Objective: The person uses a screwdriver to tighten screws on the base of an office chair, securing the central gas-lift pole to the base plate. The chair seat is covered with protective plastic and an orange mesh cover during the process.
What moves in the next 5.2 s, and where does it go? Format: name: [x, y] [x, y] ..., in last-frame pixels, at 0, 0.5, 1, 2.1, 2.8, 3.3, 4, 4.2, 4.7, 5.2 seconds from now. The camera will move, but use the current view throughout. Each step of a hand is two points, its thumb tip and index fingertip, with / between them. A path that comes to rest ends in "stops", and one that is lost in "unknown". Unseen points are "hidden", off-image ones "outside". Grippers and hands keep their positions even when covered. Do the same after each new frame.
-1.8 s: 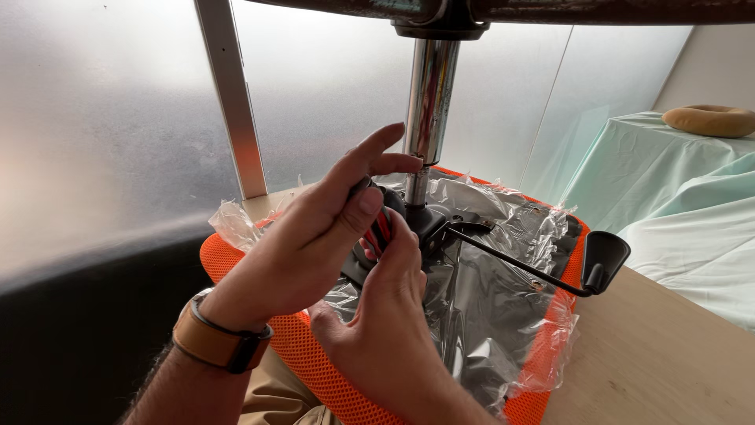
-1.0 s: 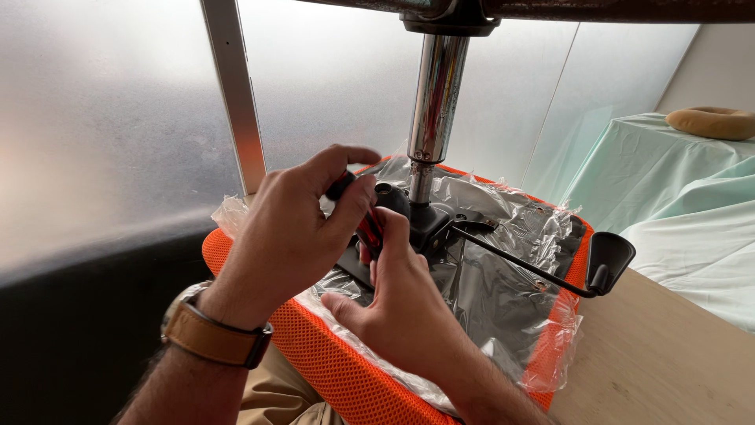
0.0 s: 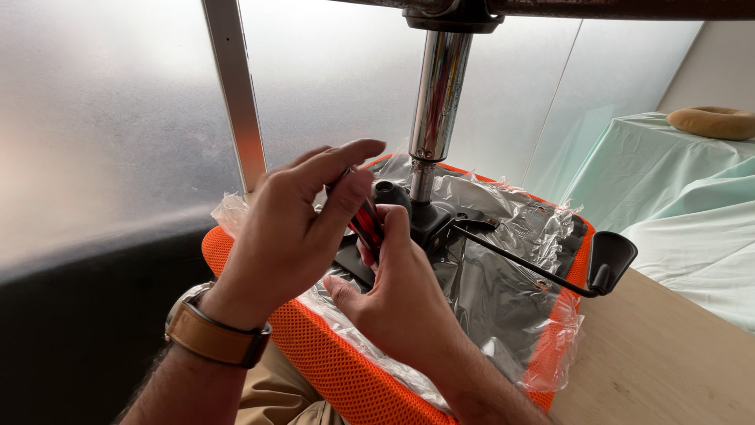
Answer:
red and black screwdriver: [367, 226] [375, 222] [405, 232] [389, 227] [390, 230] [435, 226] [389, 249] [397, 251] [365, 223] [392, 237]
left hand: [367, 179]/[376, 148] [383, 187]/[375, 146] [395, 210]/[431, 161] [408, 176]/[401, 137] [395, 201]/[426, 153] [452, 231]/[475, 155] [397, 207]/[431, 171] [397, 257]/[454, 195] [379, 183]/[390, 123] [408, 197]/[421, 138]
right hand: [323, 279]/[363, 225] [331, 257]/[380, 196] [352, 259]/[392, 255] [338, 262]/[383, 212] [333, 272]/[392, 199] [372, 272]/[372, 247] [337, 265]/[356, 249] [343, 286]/[347, 265] [323, 298]/[367, 241] [344, 262]/[390, 208]

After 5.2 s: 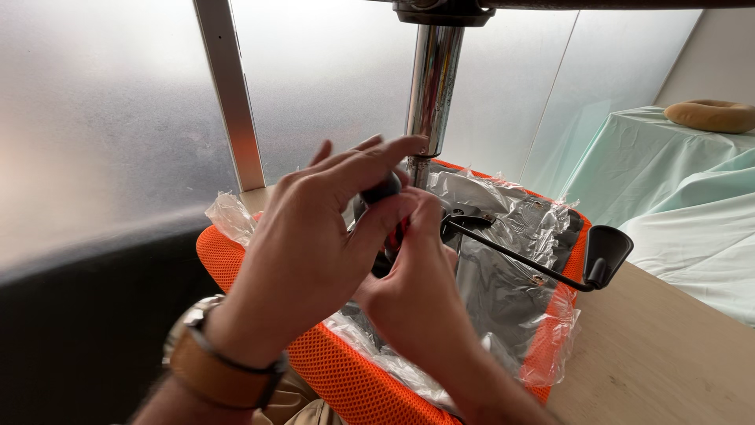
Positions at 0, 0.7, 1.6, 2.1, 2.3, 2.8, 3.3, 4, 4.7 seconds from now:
red and black screwdriver: [393, 234] [397, 240] [402, 225] [429, 250] [404, 232] [430, 240] [435, 229] [411, 213] [397, 220]
left hand: [409, 194]/[423, 134] [427, 191]/[417, 160] [416, 185]/[416, 143] [439, 230]/[482, 182] [428, 185]/[422, 155] [435, 211]/[463, 158] [437, 208]/[459, 149] [443, 223]/[431, 187] [428, 209]/[442, 169]
right hand: [344, 260]/[390, 205] [354, 264]/[389, 221] [325, 270]/[403, 201] [371, 250]/[373, 249] [349, 258]/[392, 223] [368, 248]/[373, 241] [372, 235]/[380, 234] [360, 248]/[384, 248] [356, 262]/[352, 244]

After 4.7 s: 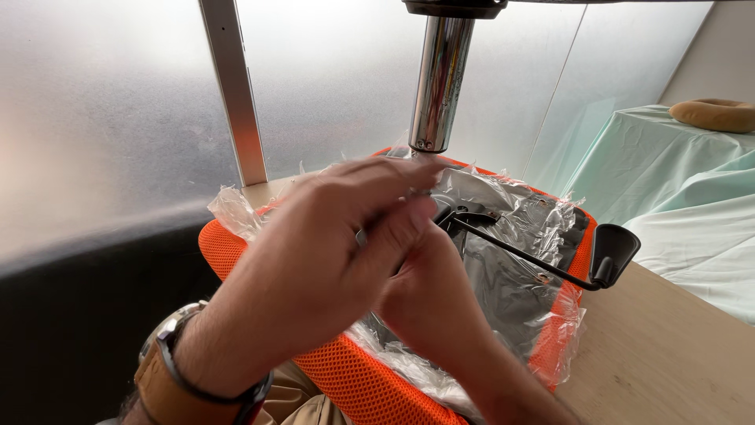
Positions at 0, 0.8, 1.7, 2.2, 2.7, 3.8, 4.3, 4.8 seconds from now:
red and black screwdriver: [395, 218] [411, 215] [443, 224] [421, 194] [405, 216] [424, 235] [414, 230] [378, 236]
left hand: [426, 206]/[440, 166] [436, 223]/[440, 136] [436, 226]/[470, 160] [447, 204]/[443, 149] [411, 177]/[401, 134] [425, 211]/[455, 128] [415, 190]/[448, 114] [419, 191]/[356, 176]
right hand: [353, 261]/[350, 242] [357, 241]/[364, 226] [369, 235]/[375, 222] [352, 243]/[395, 205] [328, 277]/[411, 191] [357, 247]/[364, 228] [358, 246]/[373, 216] [343, 279]/[368, 229]

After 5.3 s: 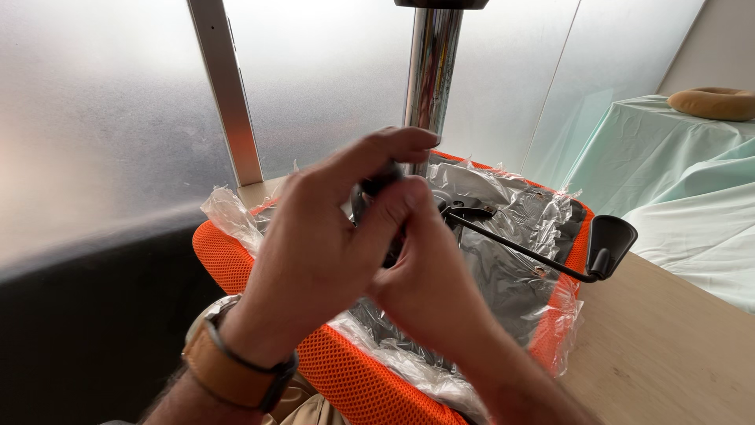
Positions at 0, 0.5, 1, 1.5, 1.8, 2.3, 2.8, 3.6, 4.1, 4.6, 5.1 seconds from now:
red and black screwdriver: [393, 236] [378, 217] [363, 198] [406, 237] [376, 228] [370, 197] [398, 241] [379, 200] [382, 201] [374, 206] [371, 205]
left hand: [416, 179]/[429, 131] [451, 236]/[493, 218] [425, 172]/[415, 147] [419, 205]/[442, 137] [399, 184]/[364, 160] [419, 181]/[388, 117] [408, 192]/[416, 160] [425, 179]/[389, 103] [418, 198]/[379, 107] [418, 194]/[383, 113] [407, 199]/[356, 107]
right hand: [347, 253]/[368, 194] [361, 257]/[356, 234] [318, 278]/[367, 203] [355, 260]/[370, 217] [343, 252]/[347, 196] [374, 234]/[388, 208] [382, 265]/[373, 251] [379, 231]/[393, 209] [379, 244]/[378, 231] [385, 262]/[388, 248] [385, 254]/[403, 227]

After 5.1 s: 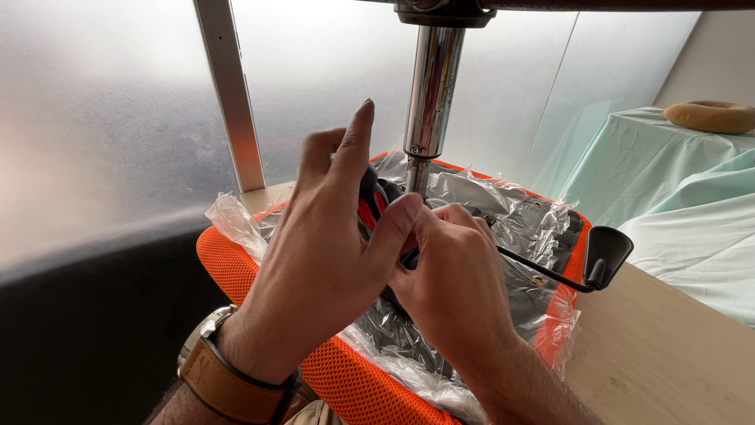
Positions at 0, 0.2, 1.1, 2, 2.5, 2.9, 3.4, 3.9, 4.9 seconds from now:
red and black screwdriver: [370, 213] [378, 229] [393, 237] [381, 221] [378, 230] [381, 219] [377, 218] [382, 212] [384, 220]
left hand: [405, 206]/[356, 118] [401, 203]/[392, 132] [397, 202]/[412, 184] [400, 230]/[410, 142] [391, 203]/[373, 136] [423, 223]/[377, 128] [395, 225]/[397, 121] [405, 222]/[388, 124] [432, 209]/[380, 111]
right hand: [384, 260]/[402, 234] [372, 273]/[373, 245] [373, 272]/[377, 254] [386, 263]/[386, 247] [366, 277]/[373, 237] [389, 263]/[411, 243] [378, 262]/[376, 233] [381, 265]/[374, 244] [393, 269]/[405, 255]

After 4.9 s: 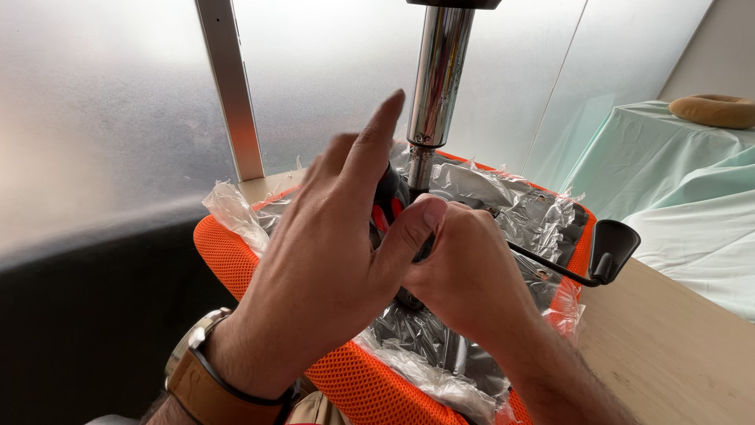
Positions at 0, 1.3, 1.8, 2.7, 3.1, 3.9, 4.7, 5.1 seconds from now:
red and black screwdriver: [388, 213] [377, 203] [374, 207] [380, 236] [364, 233] [377, 241] [391, 203] [386, 202]
left hand: [440, 202]/[386, 98] [402, 206]/[387, 115] [403, 215]/[397, 133] [377, 208]/[408, 147] [366, 184]/[345, 162] [385, 195]/[383, 150] [391, 203]/[394, 119] [406, 202]/[405, 139]
right hand: [396, 263]/[408, 249] [376, 251]/[375, 232] [382, 266]/[375, 216] [371, 268]/[380, 234] [354, 261]/[366, 230] [358, 279]/[358, 238] [381, 246]/[371, 214] [374, 266]/[377, 228]

